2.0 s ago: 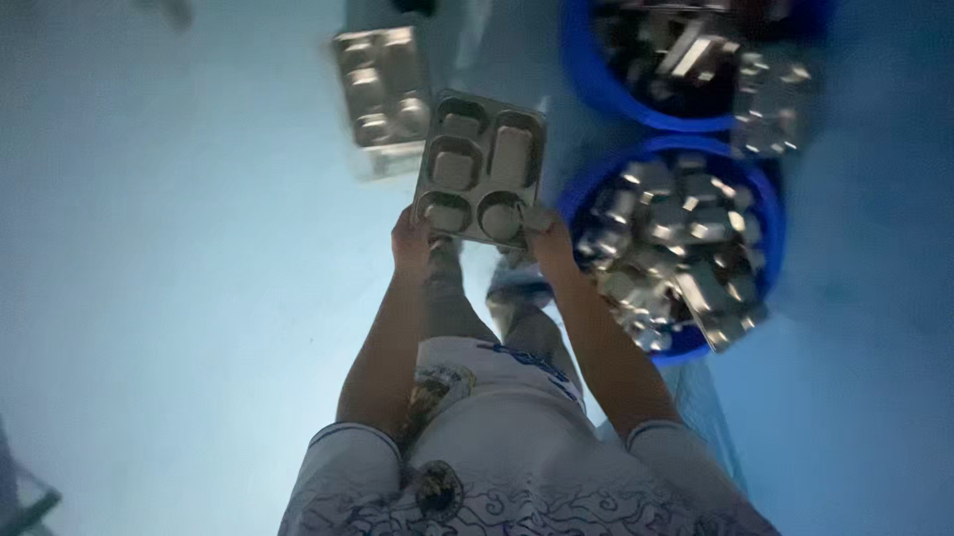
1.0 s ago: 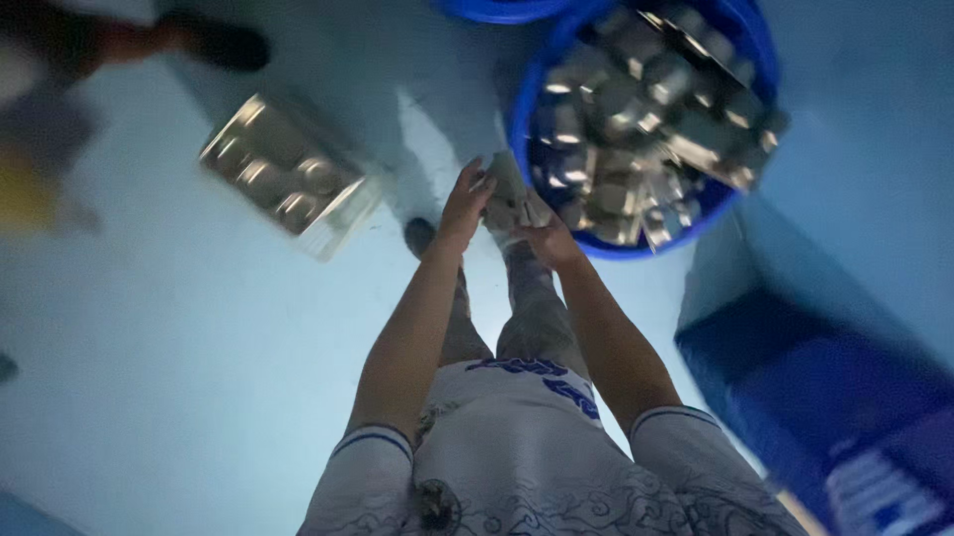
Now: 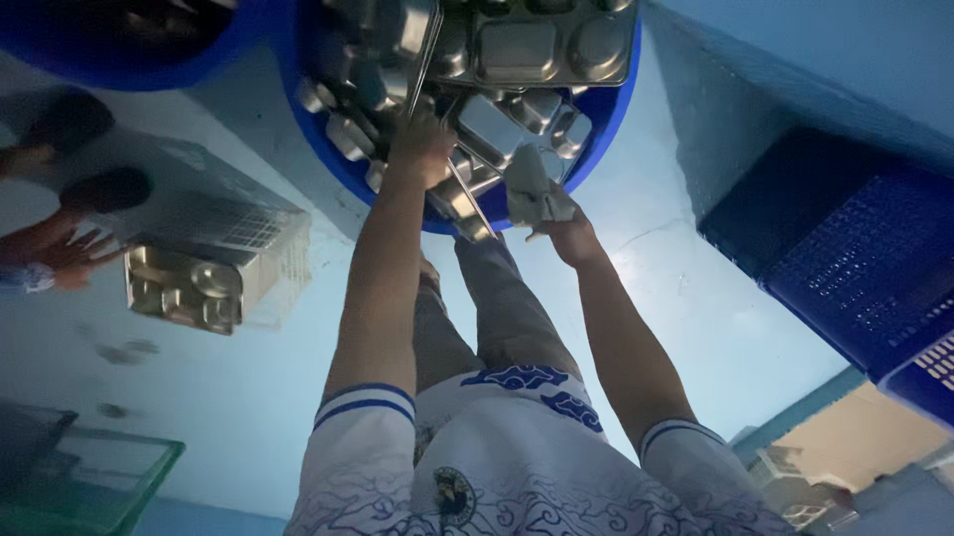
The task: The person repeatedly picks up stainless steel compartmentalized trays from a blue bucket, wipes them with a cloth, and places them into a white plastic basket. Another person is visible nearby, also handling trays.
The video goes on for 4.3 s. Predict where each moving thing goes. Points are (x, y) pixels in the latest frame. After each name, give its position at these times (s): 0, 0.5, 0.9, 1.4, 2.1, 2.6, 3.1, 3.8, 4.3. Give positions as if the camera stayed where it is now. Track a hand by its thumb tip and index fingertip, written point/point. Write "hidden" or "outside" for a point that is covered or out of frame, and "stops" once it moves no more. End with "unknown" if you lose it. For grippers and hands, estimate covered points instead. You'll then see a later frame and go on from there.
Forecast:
grey-green wiping cloth: (532, 189) (633, 174) (619, 181) (589, 197) (460, 281) (447, 252) (416, 330) (425, 248) (462, 243)
steel compartment tray: (455, 182) (498, 59) (516, 139) (451, 158) (487, 176) (436, 114) (418, 79) (388, 44) (372, 33)
left hand: (440, 145)/(440, 137) (406, 59)/(401, 55) (418, 299)/(416, 221) (367, 145)/(433, 127) (429, 323)/(461, 143) (329, 228)/(407, 126) (303, 169)/(386, 76) (292, 200)/(309, 72) (248, 195)/(297, 55)
right hand: (539, 218)/(542, 177) (653, 228)/(640, 148) (660, 141)/(643, 67) (603, 303)/(609, 155) (457, 322)/(503, 209) (428, 294)/(450, 248) (470, 361)/(423, 344) (433, 287)/(455, 198) (450, 343)/(449, 289)

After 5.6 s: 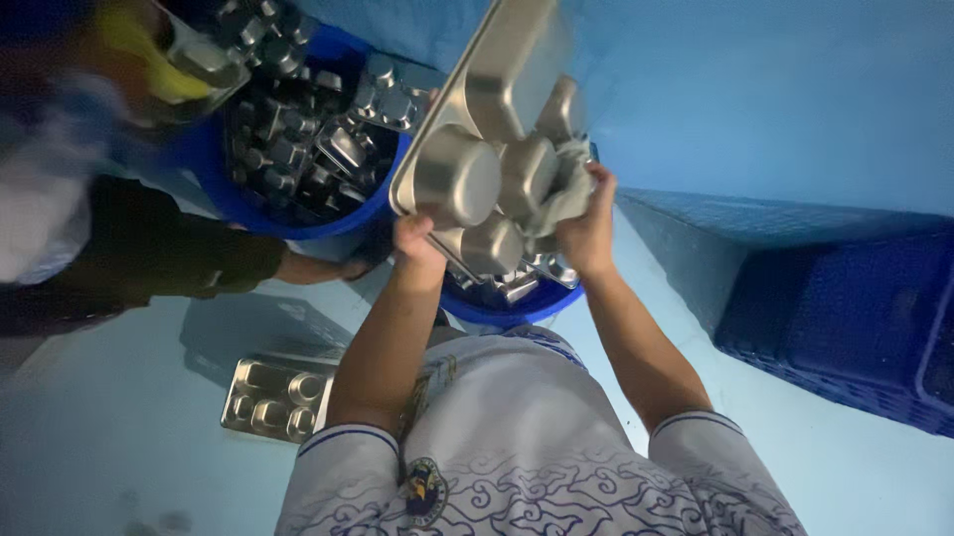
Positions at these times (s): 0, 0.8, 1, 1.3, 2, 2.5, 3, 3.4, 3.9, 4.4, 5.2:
grey-green wiping cloth: (566, 191) (599, 169) (596, 178) (628, 154) (521, 125) (591, 109) (608, 193) (574, 236) (567, 231) (494, 196) (545, 189)
steel compartment tray: (492, 141) (522, 168) (487, 146) (513, 153) (511, 175) (506, 209) (502, 133) (515, 137) (496, 148) (541, 190) (547, 214)
left hand: (424, 220)/(441, 164) (429, 217)/(462, 166) (390, 198)/(422, 143) (460, 240)/(470, 137) (456, 252)/(481, 176) (416, 252)/(443, 203) (515, 264)/(525, 172) (547, 270)/(554, 189) (459, 225)/(456, 190) (493, 223)/(489, 186) (478, 256)/(488, 207)
right hand: (563, 215)/(604, 160) (590, 194)/(592, 165) (593, 221)/(589, 193) (650, 181)/(618, 127) (515, 207)/(505, 135) (601, 98)/(584, 97) (627, 173)/(589, 170) (573, 192)/(574, 170) (548, 207)/(576, 182) (487, 271)/(481, 215) (555, 223)/(536, 192)

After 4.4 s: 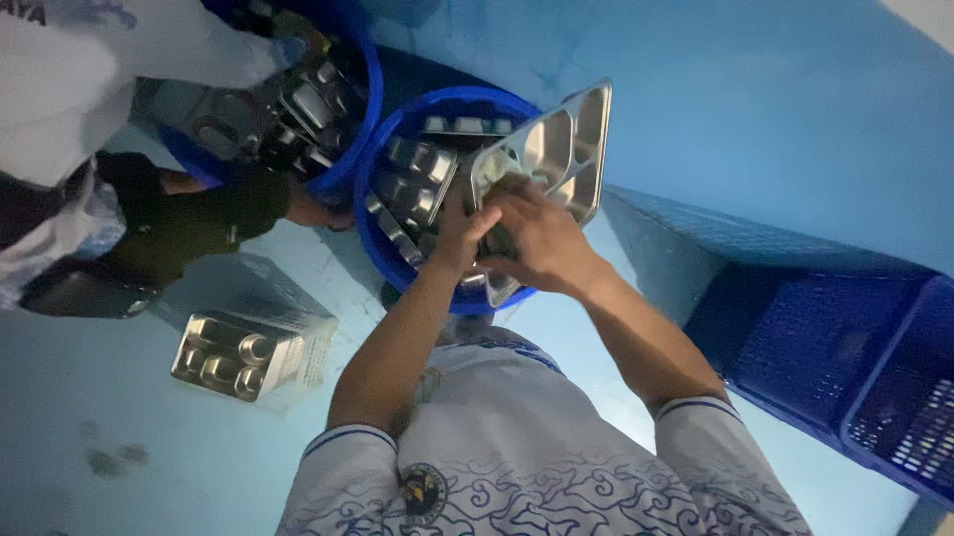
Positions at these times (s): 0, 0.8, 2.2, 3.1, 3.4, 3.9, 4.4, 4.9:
grey-green wiping cloth: (502, 186) (553, 182) (538, 196) (467, 236) (473, 306) (463, 328) (423, 332) (397, 301)
steel compartment tray: (543, 179) (544, 206) (508, 167) (442, 163) (381, 230) (409, 344) (201, 333) (201, 333)
left hand: (495, 213)/(491, 171) (476, 246)/(489, 194) (437, 213)/(444, 184) (357, 248)/(359, 213) (320, 320)/(322, 286) (394, 399)/(391, 397) (372, 421)/(372, 416) (391, 299)/(391, 296)
right hand: (488, 264)/(487, 205) (560, 220)/(543, 184) (551, 207)/(554, 188) (511, 239)/(502, 223) (484, 293)/(483, 294) (450, 330)/(445, 323) (420, 332)/(420, 319) (406, 317)/(394, 297)

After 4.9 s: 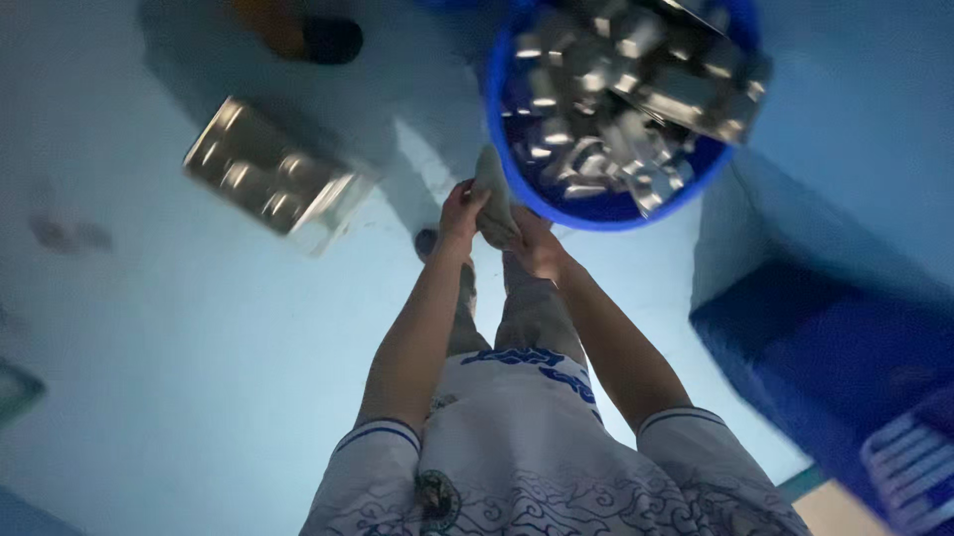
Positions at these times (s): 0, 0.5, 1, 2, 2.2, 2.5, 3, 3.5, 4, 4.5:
grey-green wiping cloth: (496, 201) (611, 133) (605, 117) (588, 166) (609, 185) (663, 135) (688, 132) (694, 112) (854, 68) (706, 109)
steel compartment tray: hidden hidden hidden (553, 101) (585, 106) (636, 86) (716, 95) (753, 43) (786, 83) (729, 78)
left hand: (487, 192)/(482, 182) (600, 126)/(607, 112) (566, 95)/(569, 79) (508, 128)/(518, 133) (517, 161)/(522, 159) (596, 175)/(625, 57) (625, 99)/(678, 73) (666, 174)/(762, 10) (636, 201)/(756, 123) (615, 208)/(719, 85)
right hand: (507, 232)/(500, 201) (602, 147)/(637, 118) (636, 119)/(626, 97) (626, 165)/(613, 148) (620, 159)/(634, 135) (630, 152)/(688, 112) (632, 162)/(724, 105) (712, 133)/(741, 75) (854, 105)/(925, 22) (790, 71)/(762, 24)

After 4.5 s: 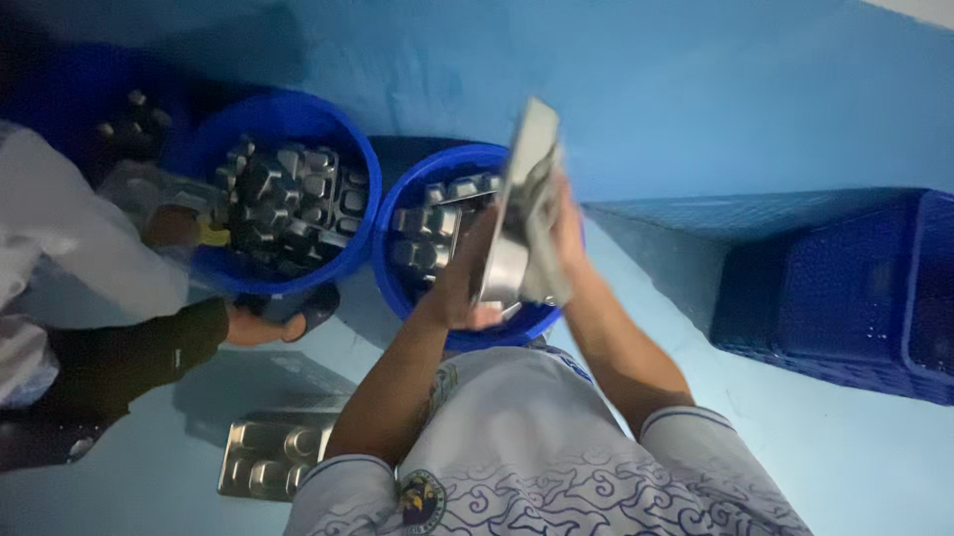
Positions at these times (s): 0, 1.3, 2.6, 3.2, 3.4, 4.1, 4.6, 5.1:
grey-green wiping cloth: (543, 231) (512, 272) (612, 172) (589, 204) (606, 201) (556, 242) (597, 196) (597, 218)
steel compartment tray: (519, 208) (463, 165) (446, 180) (503, 192) (488, 199) (490, 149) (518, 154) (521, 150)
left hand: (499, 322)/(501, 215) (409, 224)/(428, 181) (359, 239)/(386, 183) (399, 258)/(423, 202) (376, 252)/(397, 198) (426, 220)/(435, 168) (534, 294)/(575, 223) (445, 201)/(451, 167)
right hand: (561, 182)/(531, 175) (513, 289)/(511, 238) (578, 224)/(603, 169) (564, 177)/(592, 126) (601, 171)/(591, 138) (567, 219)/(533, 207) (584, 201)/(572, 180) (571, 218)/(579, 202)

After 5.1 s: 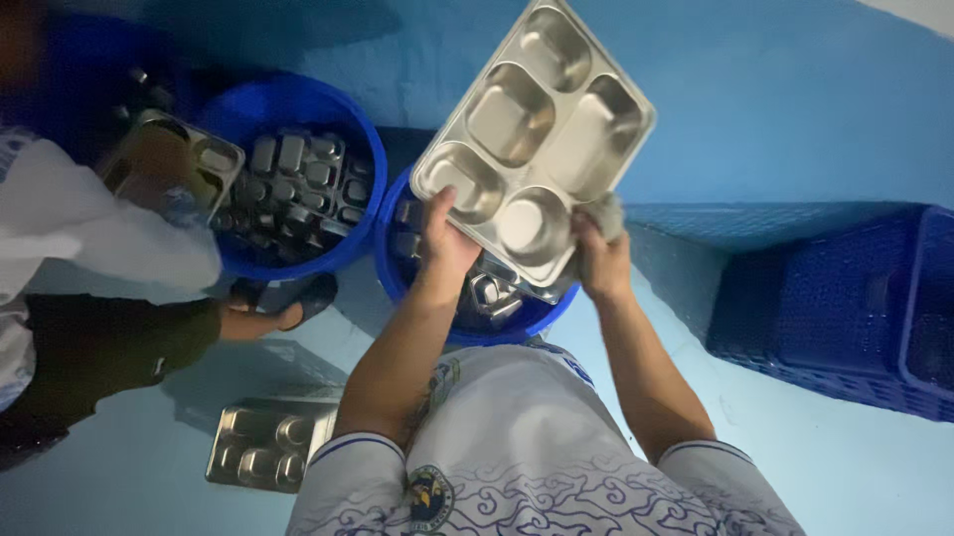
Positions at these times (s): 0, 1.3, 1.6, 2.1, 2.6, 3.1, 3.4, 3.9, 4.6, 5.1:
grey-green wiping cloth: (604, 217) (563, 132) (539, 198) (565, 124) (571, 181) (537, 223) (537, 221) (522, 256) (505, 250) (477, 335)
steel compartment tray: (532, 144) (537, 198) (539, 218) (516, 190) (498, 214) (501, 189) (499, 188) (491, 186) (510, 133) (426, 189)
left hand: (452, 192)/(460, 157) (473, 216)/(477, 162) (478, 232)/(488, 175) (432, 223)/(439, 172) (423, 217)/(437, 166) (421, 210)/(428, 153) (427, 219)/(432, 160) (419, 203)/(420, 158) (444, 214)/(430, 144) (385, 273)/(378, 245)
right hand: (578, 216)/(587, 201) (492, 247)/(526, 167) (514, 242)/(528, 214) (533, 178)/(588, 117) (549, 205)/(567, 183) (538, 230)/(533, 204) (545, 231)/(534, 213) (525, 259)/(522, 230) (543, 230)/(530, 209) (482, 283)/(480, 266)

